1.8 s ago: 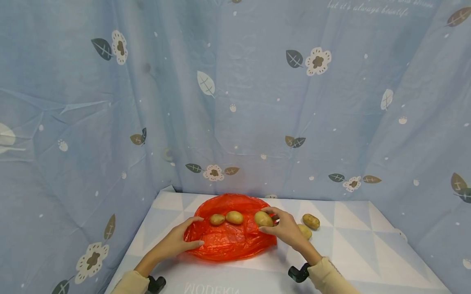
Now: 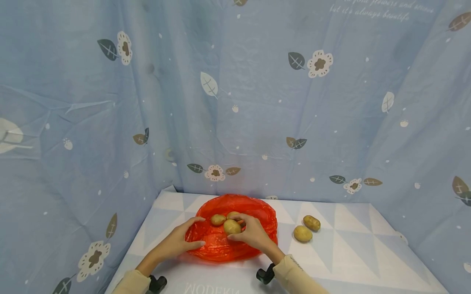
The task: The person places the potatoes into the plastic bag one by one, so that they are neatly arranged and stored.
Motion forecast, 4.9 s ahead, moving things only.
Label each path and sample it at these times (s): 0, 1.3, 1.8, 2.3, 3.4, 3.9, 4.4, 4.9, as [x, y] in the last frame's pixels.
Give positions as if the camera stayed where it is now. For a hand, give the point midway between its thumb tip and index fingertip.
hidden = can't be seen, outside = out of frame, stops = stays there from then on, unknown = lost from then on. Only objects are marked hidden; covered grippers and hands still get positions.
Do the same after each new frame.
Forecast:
round yellow-brown potato: [232, 227] [216, 230] stops
right hand: [226, 228] [210, 231] [210, 231] [222, 218] [262, 217] [280, 220] [297, 225] [302, 228]

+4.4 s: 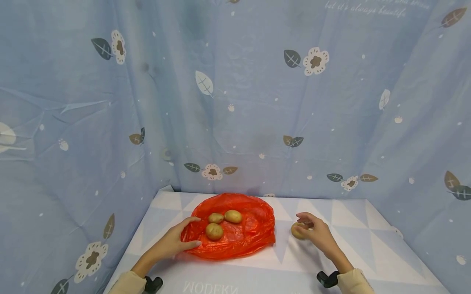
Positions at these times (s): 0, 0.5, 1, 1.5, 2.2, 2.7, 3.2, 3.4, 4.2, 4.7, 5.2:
round pale yellow potato: [299, 230] [299, 230] [299, 230] [299, 231] [300, 231] [300, 226] [298, 222] [297, 221] [289, 218] [281, 216] [272, 216]
right hand: [294, 222] [300, 225] [298, 230] [296, 231] [296, 232] [297, 227] [293, 222] [292, 221] [285, 218] [276, 216] [267, 217]

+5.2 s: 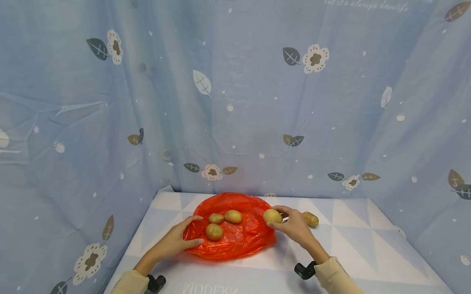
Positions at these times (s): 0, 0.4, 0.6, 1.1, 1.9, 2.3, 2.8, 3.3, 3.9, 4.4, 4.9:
round pale yellow potato: [272, 216] [265, 216] [261, 217] [250, 220] [238, 226] [234, 228] stops
right hand: [267, 218] [260, 217] [255, 218] [244, 221] [231, 225] [228, 228] [226, 228] [225, 229] [235, 222] [250, 217] [268, 214]

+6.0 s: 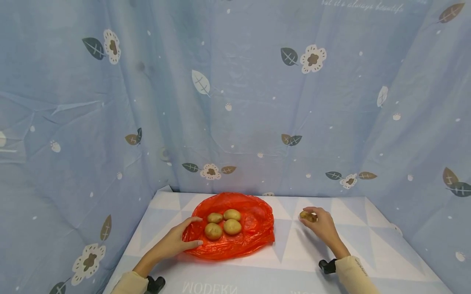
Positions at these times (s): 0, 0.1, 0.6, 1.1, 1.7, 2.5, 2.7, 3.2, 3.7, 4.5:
oblong brownish potato: [308, 216] [308, 216] [308, 218] [307, 217] [307, 217] [303, 214] [301, 213] [297, 213] [291, 212] [280, 213]
right hand: [301, 215] [303, 216] [306, 217] [304, 217] [305, 217] [299, 214] [297, 213] [293, 213] [287, 212] [275, 213]

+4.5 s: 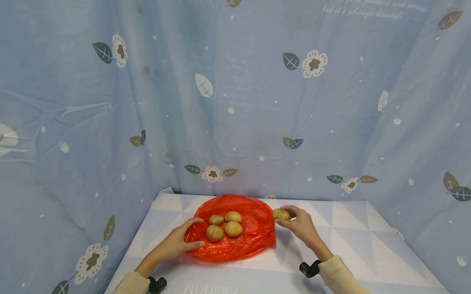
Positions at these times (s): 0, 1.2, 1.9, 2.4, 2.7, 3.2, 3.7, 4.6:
oblong brownish potato: [281, 215] [259, 218] [251, 219] stops
right hand: [276, 215] [253, 218] [246, 220] [245, 223] [245, 224] [245, 226] [246, 223] [294, 213]

